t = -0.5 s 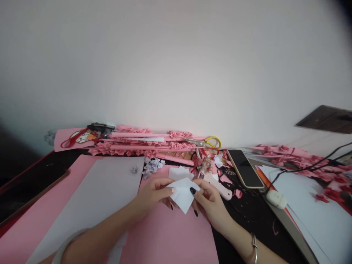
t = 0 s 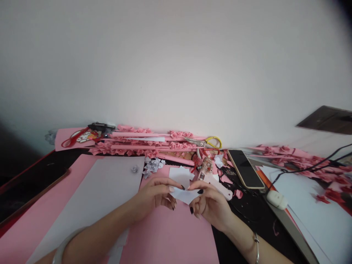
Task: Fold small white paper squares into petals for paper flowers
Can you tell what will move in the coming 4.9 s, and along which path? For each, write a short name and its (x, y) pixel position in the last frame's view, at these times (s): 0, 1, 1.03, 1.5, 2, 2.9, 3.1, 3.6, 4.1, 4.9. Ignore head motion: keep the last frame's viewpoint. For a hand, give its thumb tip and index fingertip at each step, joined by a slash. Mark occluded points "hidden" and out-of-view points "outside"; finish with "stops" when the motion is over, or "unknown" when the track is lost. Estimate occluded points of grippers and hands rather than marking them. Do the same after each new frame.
small white paper square: (186, 195) (185, 194) (185, 195) (185, 193) (181, 188) (188, 195) (188, 192) (184, 187) (182, 179) (183, 185)
left hand: (174, 190)/(182, 189) (177, 192)/(179, 189) (177, 192)/(179, 191) (176, 189)/(175, 196) (178, 185)/(180, 185) (181, 193)/(184, 189) (178, 191)/(180, 187) (174, 184)/(172, 181) (171, 176)/(170, 176) (175, 182)/(177, 199)
right hand: (200, 194)/(190, 189) (203, 187)/(199, 188) (202, 187)/(198, 187) (187, 197)/(185, 188) (190, 190)/(184, 192) (200, 192)/(192, 188) (202, 191)/(193, 187) (205, 189)/(196, 186) (192, 192)/(193, 179) (192, 194)/(193, 207)

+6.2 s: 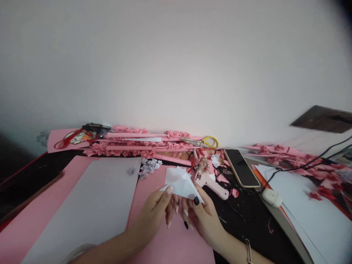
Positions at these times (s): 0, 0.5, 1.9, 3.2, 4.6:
small white paper square: (183, 188) (184, 190) (187, 200) (183, 190) (177, 186)
left hand: (175, 186)/(177, 207) (174, 191)/(176, 212) (183, 201)/(187, 214) (178, 191)/(176, 208) (178, 187)/(174, 181)
right hand: (193, 197)/(186, 203) (196, 198)/(191, 214) unknown

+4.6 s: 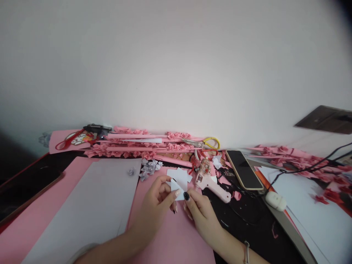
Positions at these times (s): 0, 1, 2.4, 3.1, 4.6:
small white paper square: (178, 189) (184, 197) (179, 207) (180, 210) (180, 201)
left hand: (178, 190)/(174, 184) (181, 200)/(184, 198) (181, 196)/(177, 212) (183, 214)/(180, 203) (182, 197)/(179, 204)
right hand: (185, 195)/(187, 211) (185, 195)/(187, 203) (184, 204)/(188, 216) (181, 204)/(182, 223) (187, 198)/(188, 215)

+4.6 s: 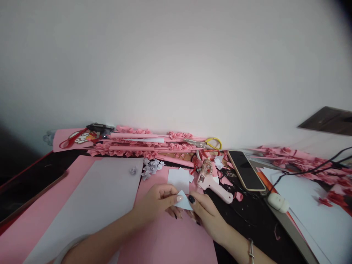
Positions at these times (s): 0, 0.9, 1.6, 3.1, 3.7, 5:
small white paper square: (183, 201) (181, 201) (182, 203) (184, 206) (184, 210) (185, 213)
left hand: (184, 197)/(181, 204) (182, 201)/(182, 195) (183, 209)/(183, 199) (184, 210)/(183, 195) stops
right hand: (189, 198)/(190, 215) (185, 206)/(181, 207) (185, 200)/(187, 206) (186, 196)/(190, 203) (184, 197)/(191, 207) (183, 198)/(188, 213)

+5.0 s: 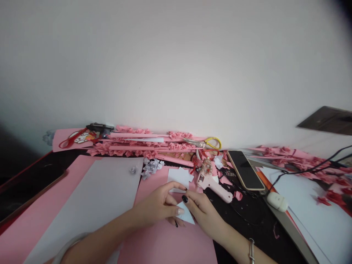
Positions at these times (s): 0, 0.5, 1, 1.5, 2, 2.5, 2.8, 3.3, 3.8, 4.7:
small white paper square: (185, 212) (184, 209) (182, 205) (182, 194) (182, 197) (182, 192) (182, 192) (181, 193) (179, 193) (178, 195)
left hand: (185, 211)/(185, 193) (184, 208)/(184, 192) (185, 210)/(185, 191) (178, 195)/(176, 179) (183, 201)/(182, 195) (181, 196)/(180, 199) (181, 196)/(178, 204) (180, 195)/(177, 205) (182, 192)/(183, 196) (183, 194)/(185, 198)
right hand: (183, 197)/(188, 212) (184, 198)/(190, 213) (185, 199)/(190, 213) (187, 192)/(190, 205) (187, 192)/(186, 191) (190, 195)/(185, 177) (191, 196)/(185, 176) (192, 194)/(184, 181) (194, 195)/(183, 191) (192, 200)/(182, 199)

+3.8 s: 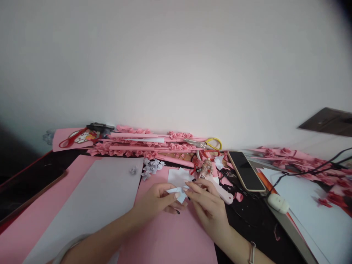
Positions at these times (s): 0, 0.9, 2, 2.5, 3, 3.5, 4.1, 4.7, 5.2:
small white paper square: (179, 194) (179, 196) (177, 194) (175, 193) (181, 198) (183, 208) (188, 197) stops
left hand: (182, 193)/(183, 197) (184, 195)/(185, 199) (183, 194)/(185, 194) (182, 195)/(184, 191) (185, 202)/(184, 185) (187, 213)/(188, 189) (186, 204)/(187, 196) (182, 201)/(181, 203) (185, 199)/(182, 204)
right hand: (195, 196)/(184, 192) (193, 201)/(182, 200) (194, 206)/(182, 191) (192, 204)/(181, 188) (194, 191)/(196, 195) (184, 203)/(188, 224) (190, 193)/(195, 209) stops

